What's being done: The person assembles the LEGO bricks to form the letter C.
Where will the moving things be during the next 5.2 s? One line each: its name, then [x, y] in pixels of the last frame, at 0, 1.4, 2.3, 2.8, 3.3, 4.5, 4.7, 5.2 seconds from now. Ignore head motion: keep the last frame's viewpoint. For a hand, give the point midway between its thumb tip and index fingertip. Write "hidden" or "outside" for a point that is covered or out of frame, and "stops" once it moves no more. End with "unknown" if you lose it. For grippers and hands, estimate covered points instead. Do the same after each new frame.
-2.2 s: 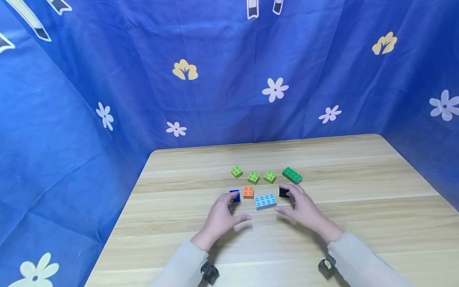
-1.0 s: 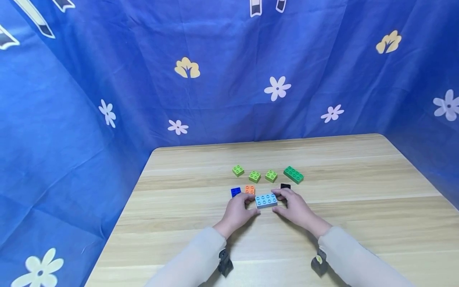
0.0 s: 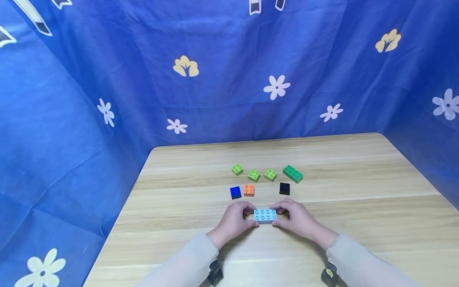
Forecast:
black square brick: [285, 188] [285, 188] [285, 188] [285, 188] [285, 188] [279, 209] [279, 213] [279, 219]
right hand: [260, 217] [261, 225] [268, 203] [275, 189] [274, 188] [268, 210] [268, 215] [267, 220]

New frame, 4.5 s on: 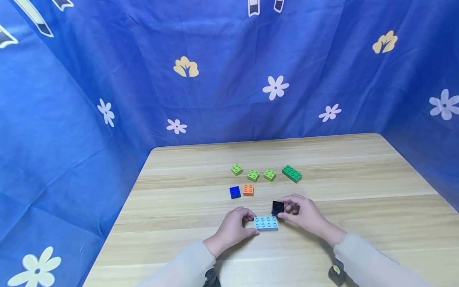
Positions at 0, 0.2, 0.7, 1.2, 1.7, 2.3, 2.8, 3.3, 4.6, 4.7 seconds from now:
black square brick: [278, 208] [278, 212] [278, 218] stops
left hand: [245, 227] [245, 227] [245, 227] [245, 227] [245, 227] [245, 227] [240, 219] [220, 196] [223, 199] [224, 200]
right hand: [267, 210] [267, 214] [266, 219] [266, 221] stops

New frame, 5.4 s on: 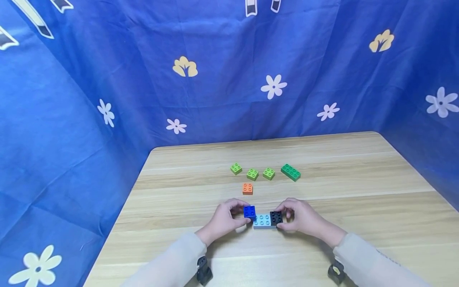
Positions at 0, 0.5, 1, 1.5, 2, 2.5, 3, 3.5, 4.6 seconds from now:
dark blue square brick: [250, 213] [251, 216] [252, 217] [254, 217] [253, 217] [253, 218] [254, 218] [255, 222] [255, 222]
left hand: [238, 215] [239, 219] [240, 220] [241, 221] [241, 222] [241, 223] [241, 223] [241, 223] [244, 226]
right hand: [266, 221] [266, 221] [266, 221] [265, 221] [265, 221] [266, 221] [265, 221] [266, 216] [261, 176]

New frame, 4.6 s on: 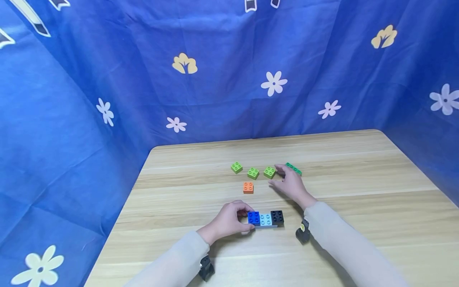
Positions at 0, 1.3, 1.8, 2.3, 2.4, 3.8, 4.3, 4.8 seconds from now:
lime green square brick: [270, 172] [267, 181] [259, 196] [251, 208] [251, 210] [250, 213] stops
left hand: [242, 222] [240, 221] [240, 220] [239, 221] [239, 221] [239, 220] [239, 221] [226, 199]
right hand: [260, 173] [256, 181] [248, 197] [240, 211] [240, 212] [241, 216] stops

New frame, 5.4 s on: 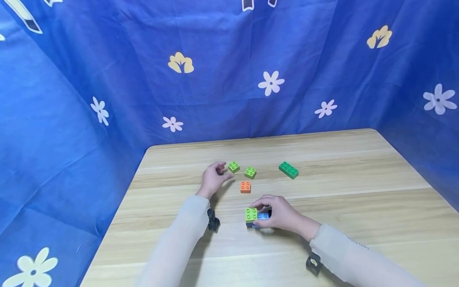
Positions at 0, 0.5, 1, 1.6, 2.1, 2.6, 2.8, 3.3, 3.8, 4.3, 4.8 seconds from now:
lime green square brick: [234, 167] [234, 166] [233, 169] [240, 184] [244, 203] [250, 210] stops
left hand: [217, 170] [221, 167] [221, 170] [227, 185] [233, 204] [238, 213] stops

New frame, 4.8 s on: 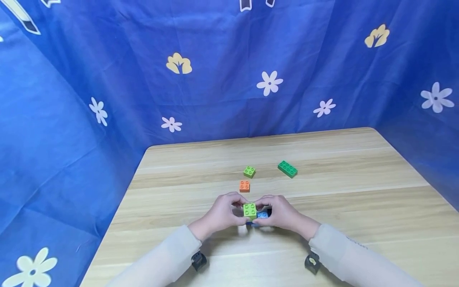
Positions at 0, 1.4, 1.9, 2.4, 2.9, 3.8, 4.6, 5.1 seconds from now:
orange square brick: [245, 186] [245, 186] [245, 186] [244, 187] [239, 192] [250, 207] stops
left hand: [236, 215] [227, 192] [232, 185] [232, 188] [228, 192] [238, 209] stops

